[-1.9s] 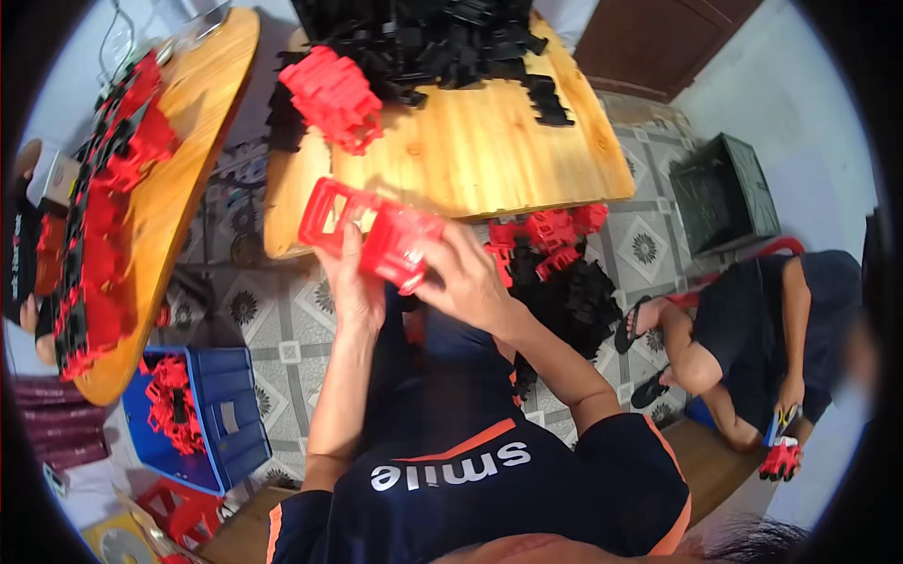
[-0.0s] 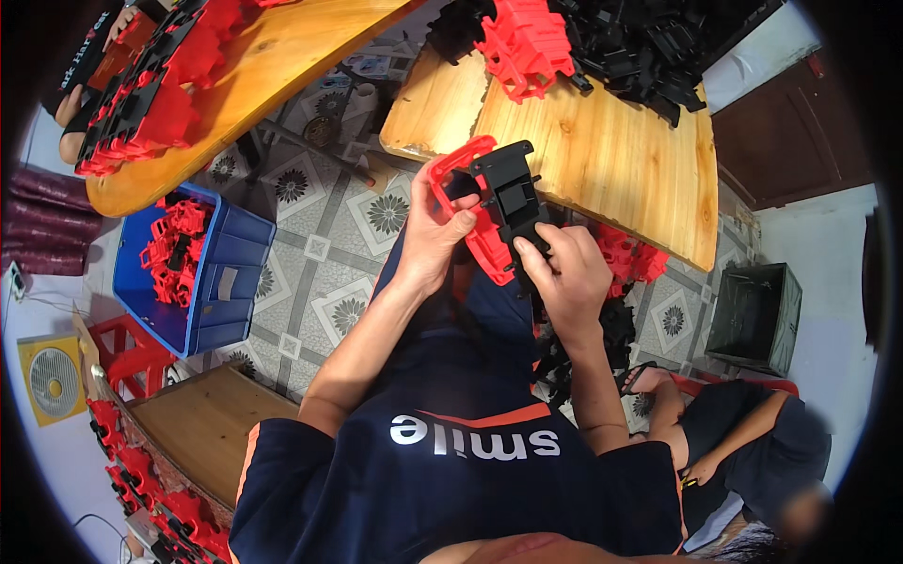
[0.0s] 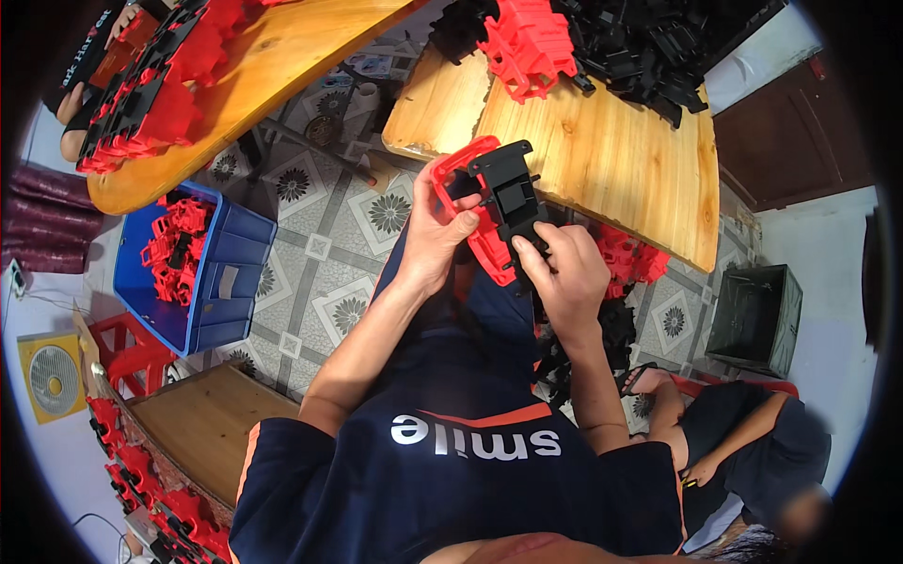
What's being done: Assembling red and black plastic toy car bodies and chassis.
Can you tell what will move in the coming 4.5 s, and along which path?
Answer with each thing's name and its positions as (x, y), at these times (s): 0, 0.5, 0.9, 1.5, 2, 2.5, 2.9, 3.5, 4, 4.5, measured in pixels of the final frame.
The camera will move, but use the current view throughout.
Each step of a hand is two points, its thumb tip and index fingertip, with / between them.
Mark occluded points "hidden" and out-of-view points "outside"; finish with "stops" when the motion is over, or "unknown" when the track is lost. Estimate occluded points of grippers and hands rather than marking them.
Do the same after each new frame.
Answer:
red toy car body: (473, 211) (469, 224) (483, 225) (462, 210) (458, 212) (476, 226) (477, 224) (439, 196) (447, 228) (314, 237)
black toy car chassis: (514, 209) (493, 210) (492, 228) (461, 211) (461, 211) (484, 233) (485, 233) (437, 198) (451, 235) (285, 268)
left hand: (477, 207)/(441, 158) (480, 221)/(450, 158) (464, 189)/(457, 163) (424, 162)/(436, 156) (442, 169)/(433, 159) (476, 184)/(465, 156) (480, 177)/(469, 151) (458, 202)/(390, 148) (464, 230)/(401, 163) (349, 264)/(253, 238)
right hand: (520, 245)/(545, 230) (503, 243)/(525, 230) (508, 200)/(529, 179) (464, 264)/(481, 225) (472, 254)/(490, 220) (496, 171)/(475, 147) (491, 165)/(474, 143) (473, 229)/(472, 178) (448, 171)/(435, 155) (360, 262)/(342, 204)

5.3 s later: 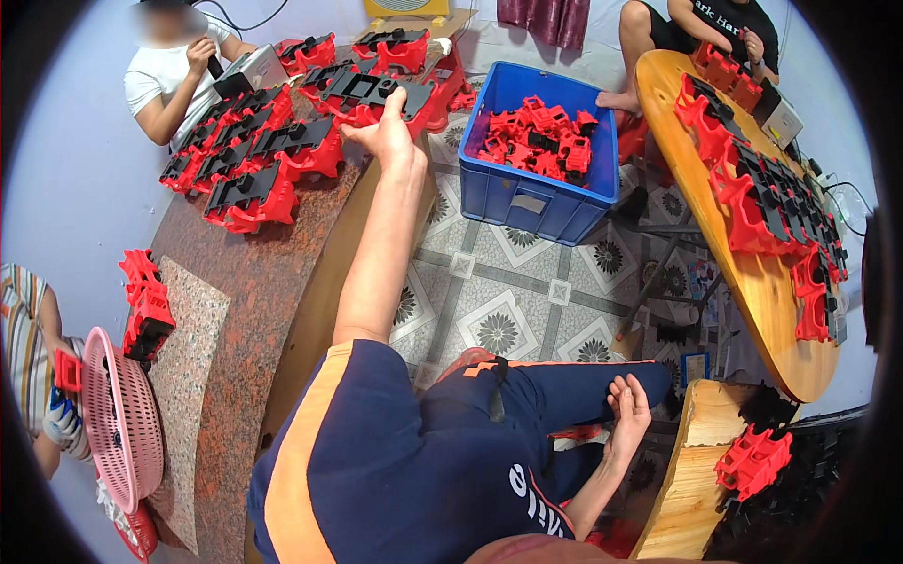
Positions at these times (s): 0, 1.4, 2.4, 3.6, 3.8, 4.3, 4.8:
red toy car body: (758, 460) (734, 485) (670, 506) (645, 483) stops
black toy car chassis: hidden outside outside (667, 542) (655, 557) (679, 519) (672, 503)
left hand: (399, 93)/(343, 110) (743, 469)/(760, 446) (685, 490)/(676, 502) (653, 480)/(675, 447) (652, 480)/(676, 440) (650, 491)/(681, 438) (653, 495)/(688, 440)
right hand: (629, 387)/(629, 375) (720, 510)/(731, 513) outside (669, 539)/(682, 532) (664, 551)/(674, 547) (650, 524)/(650, 542) (648, 500)/(645, 521)

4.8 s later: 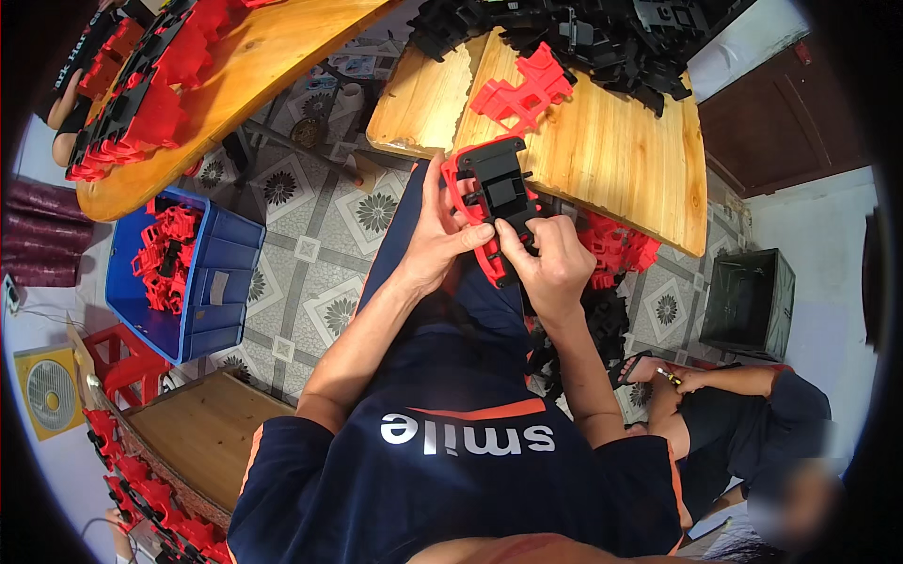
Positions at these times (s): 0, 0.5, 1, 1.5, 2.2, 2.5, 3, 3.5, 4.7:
red toy car body: (477, 214) (486, 214) (417, 168) (71, 276) (109, 114) (167, 38) (80, 83) hidden hidden
black toy car chassis: (508, 202) (504, 210) (413, 176) (69, 282) (98, 109) (153, 31) (72, 78) hidden hidden
assembled red and black toy car: hidden hidden (84, 159) (84, 159) (149, 31) (151, 16) (122, 32) hidden hidden
assembled red and black toy car: hidden hidden (132, 120) (132, 120) (132, 120) (132, 120) (138, 105) (100, 124) (108, 109)
assembled red and black toy car: hidden hidden (183, 13) (183, 13) (183, 13) (183, 13) (176, 10) (143, 31) hidden
left hand: (490, 228)/(438, 153) (479, 190)/(449, 142) (381, 148)/(357, 116) (57, 272)/(53, 286) (86, 103)/(87, 105) (99, 64)/(99, 84) (180, 88)/(148, 65) (120, 118)/(93, 101) (446, 110)/(438, 79)
right hand: (503, 225)/(534, 231) (505, 183)/(525, 150) (480, 210)/(499, 127) (180, 112)/(183, 38) (155, 47)/(135, 38) (125, 19)/(123, 5) (197, 9)/outside outside (525, 128)/(539, 100)

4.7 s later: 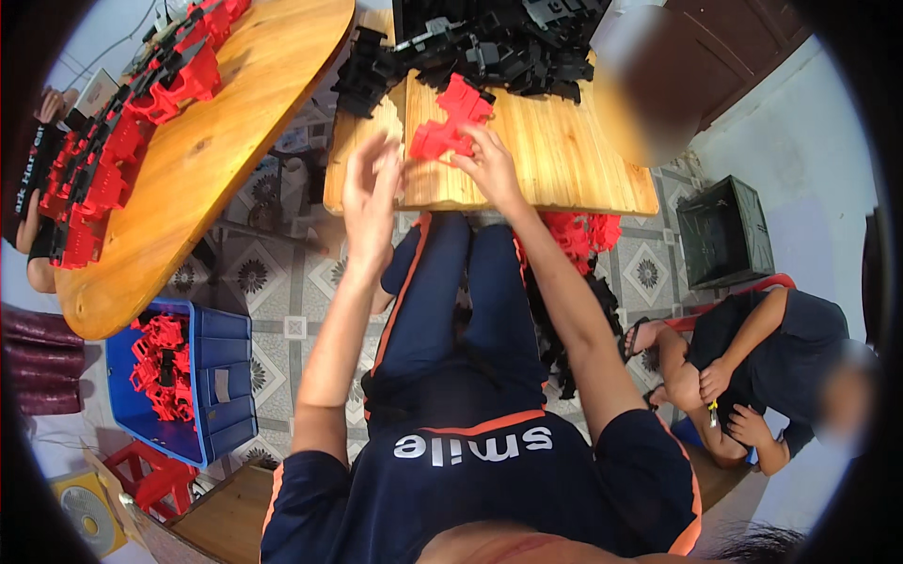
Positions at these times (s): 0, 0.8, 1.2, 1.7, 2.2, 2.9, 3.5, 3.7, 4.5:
red toy car body: (451, 121) (446, 287) (427, 226) (423, 241) (405, 250) (430, 238) (440, 240) (454, 241) (336, 225)
black toy car chassis: hidden (516, 64) (544, 152) (533, 150) (539, 167) (460, 222) (445, 238) (459, 244) (352, 231)
left hand: (390, 163)/(375, 137) (431, 272)/(448, 259) (395, 215)/(417, 207) (390, 227)/(407, 220) (372, 238)/(388, 226) (404, 211)/(413, 196) (438, 230)/(405, 193) (445, 221)/(409, 186) (317, 224)/(262, 205)
right hand: (462, 155)/(467, 126) (519, 57)/(523, 50) (564, 177)/(563, 159) (540, 138)/(552, 118) (556, 159)/(565, 149) (482, 264)/(475, 236) (472, 242)/(478, 203) (456, 186)/(453, 169) (356, 184)/(327, 165)

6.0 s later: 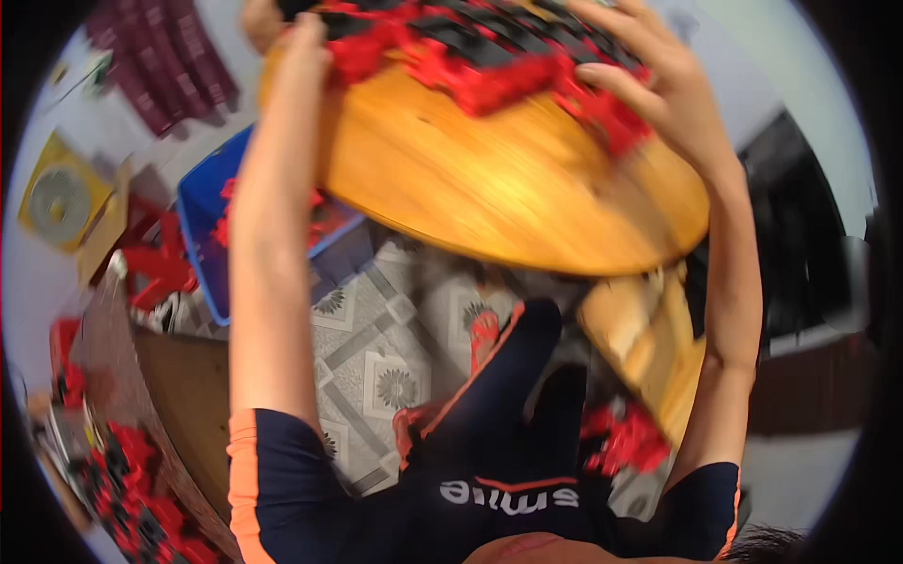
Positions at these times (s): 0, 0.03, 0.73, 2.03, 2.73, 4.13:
red toy car body: (327, 42) (355, 40) hidden hidden hidden hidden
black toy car chassis: (303, 10) (338, 6) hidden hidden hidden hidden
stack of red toy car bodies: hidden hidden hidden (685, 390) (688, 484) (671, 347)
left hand: (312, 11)/(316, 17) (345, 12)/(347, 20) (614, 394)/(625, 383) (526, 398)/(526, 388) (530, 424)/(537, 413) (665, 310)/(671, 270)
right hand: (581, 46)/outside (658, 97)/(662, 27) (675, 489)/(674, 483) (661, 423)/(684, 423) (683, 489)/(710, 495) (683, 418)/(694, 416)

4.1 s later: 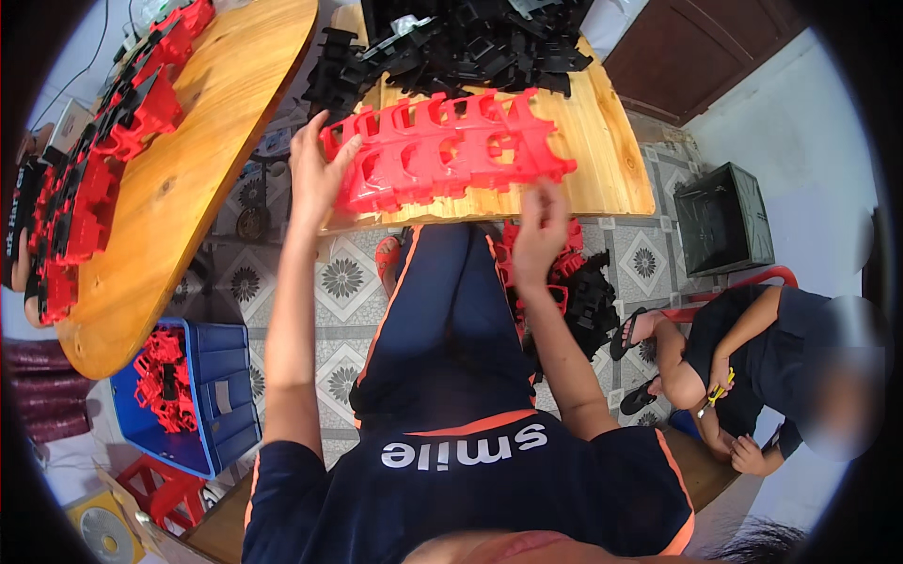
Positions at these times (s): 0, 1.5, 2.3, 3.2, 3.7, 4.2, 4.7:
stack of red toy car bodies: (440, 152) (412, 143) stops
red toy car body: (536, 141) (424, 242) (421, 304) (405, 263) (375, 289) (392, 269) (291, 277)
black toy car chassis: hidden (466, 22) (559, 135) (466, 211) (391, 260) (395, 265) (304, 283)
left hand: (366, 144)/(334, 113) (380, 243)/(383, 192) (370, 308)/(386, 256) (390, 281)/(333, 227) (379, 294)/(320, 234) (343, 232)/(342, 206) (293, 291)/(199, 275)
right hand: (528, 195)/(546, 180) (444, 14)/(445, 3) (579, 143)/(568, 146) (494, 247)/(511, 229) (412, 289)/(433, 279) (369, 218)/(361, 183) (356, 332)/(327, 224)

